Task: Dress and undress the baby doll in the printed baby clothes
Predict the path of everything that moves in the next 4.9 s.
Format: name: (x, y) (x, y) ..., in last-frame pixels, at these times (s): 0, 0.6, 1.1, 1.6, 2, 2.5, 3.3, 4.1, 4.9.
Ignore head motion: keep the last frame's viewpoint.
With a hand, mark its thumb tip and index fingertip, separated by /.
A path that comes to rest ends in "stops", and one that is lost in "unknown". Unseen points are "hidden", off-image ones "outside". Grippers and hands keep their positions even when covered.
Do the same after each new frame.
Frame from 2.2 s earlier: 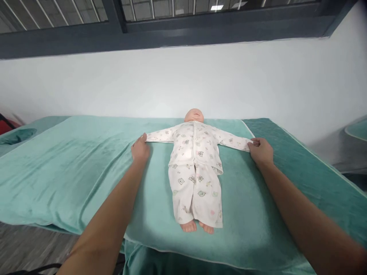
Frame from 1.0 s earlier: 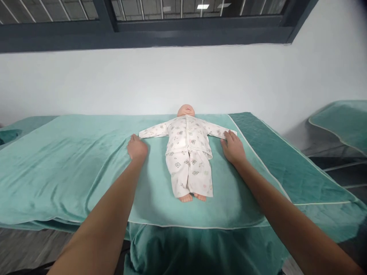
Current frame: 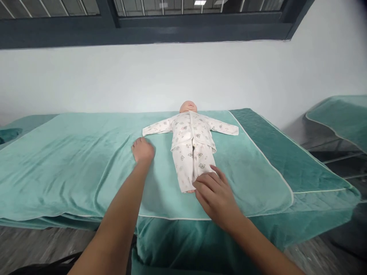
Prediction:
right hand: (200, 187)/(192, 189) (210, 191)/(207, 183) (217, 185)/(218, 187) (208, 197)/(201, 191) (205, 189)/(200, 190) (208, 190)/(202, 184) (210, 168)/(205, 165) (175, 144)/(175, 148) (183, 145)/(188, 147)

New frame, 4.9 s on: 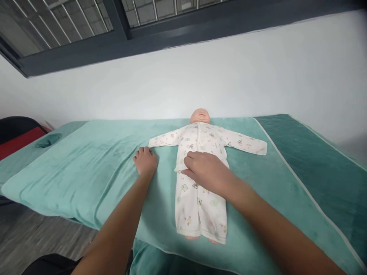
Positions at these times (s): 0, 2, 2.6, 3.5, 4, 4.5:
left hand: (150, 153)/(151, 151) (174, 138)/(180, 138) (165, 140)/(174, 137) (102, 216)/(102, 206) unknown

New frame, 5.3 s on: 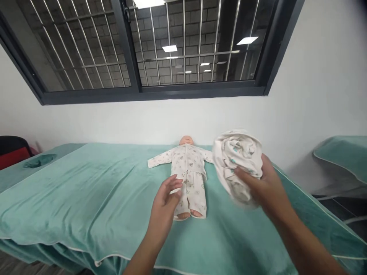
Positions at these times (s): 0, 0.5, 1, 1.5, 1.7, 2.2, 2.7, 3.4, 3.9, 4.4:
bundled white printed garment: (238, 165) (246, 188) (232, 178) stops
left hand: (180, 189)/(177, 177) (176, 156)/(178, 153) (184, 144)/(188, 142) (184, 144)/(189, 142) (184, 144)/(189, 143) (184, 148)/(188, 146) (184, 149)/(187, 147) (182, 150)/(188, 148) (182, 151)/(187, 150) (181, 151)/(187, 151)
right hand: (234, 168)/(241, 153) (214, 164)/(218, 154) (190, 146)/(187, 144) (188, 146)/(186, 145) (189, 146)/(188, 142) (192, 148)/(189, 148) (191, 149)/(187, 149) (188, 151)/(186, 150) stops

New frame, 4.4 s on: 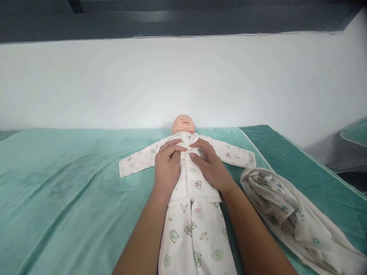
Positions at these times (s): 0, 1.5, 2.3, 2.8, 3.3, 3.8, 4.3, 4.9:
left hand: (177, 151)/(188, 151) (179, 150)/(190, 146) (185, 150)/(188, 152) (183, 150)/(188, 150) (186, 152)/(188, 147) (183, 149)/(189, 143) stops

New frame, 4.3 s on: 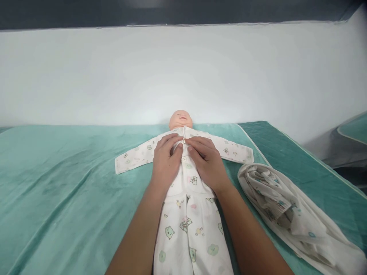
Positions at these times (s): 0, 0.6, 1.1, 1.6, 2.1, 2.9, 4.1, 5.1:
left hand: (180, 145)/(186, 139) (179, 145)/(186, 139) (179, 146)/(187, 140) (179, 146)/(188, 142) (178, 146)/(186, 145) (182, 158)/(183, 163) (183, 152)/(183, 159) (183, 152)/(185, 160)
right hand: (191, 148)/(181, 142) (191, 148)/(182, 142) (187, 152)/(178, 146) (191, 148)/(184, 147) (195, 147)/(191, 147) (181, 166)/(187, 164) (185, 157)/(185, 161) (185, 158)/(187, 161)

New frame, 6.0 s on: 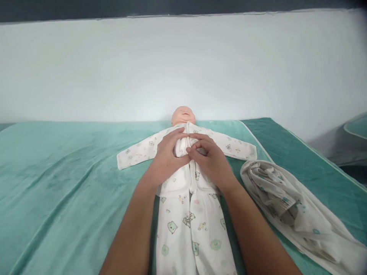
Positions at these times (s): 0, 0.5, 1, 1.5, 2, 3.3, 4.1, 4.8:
printed baby shirt: (188, 159) (187, 158) (181, 152) (181, 153) (182, 153) (157, 164) stops
baby doll: (183, 116) (183, 116) (183, 116) (183, 116) (183, 116) (184, 118) (195, 116) (188, 117)
left hand: (191, 154)/(191, 136) (185, 148)/(182, 149) (131, 145)/(131, 142) (160, 138)/(161, 133) (146, 139)/(147, 134) (145, 138)/(147, 134) (144, 145)/(147, 141) (147, 146)/(152, 143)
right hand: (187, 150)/(191, 156) (236, 135)/(235, 133) (215, 153)/(204, 141) (198, 133)/(191, 128) (214, 135)/(204, 134) (155, 145)/(153, 141) (162, 136)/(166, 136) (209, 133)/(202, 130)

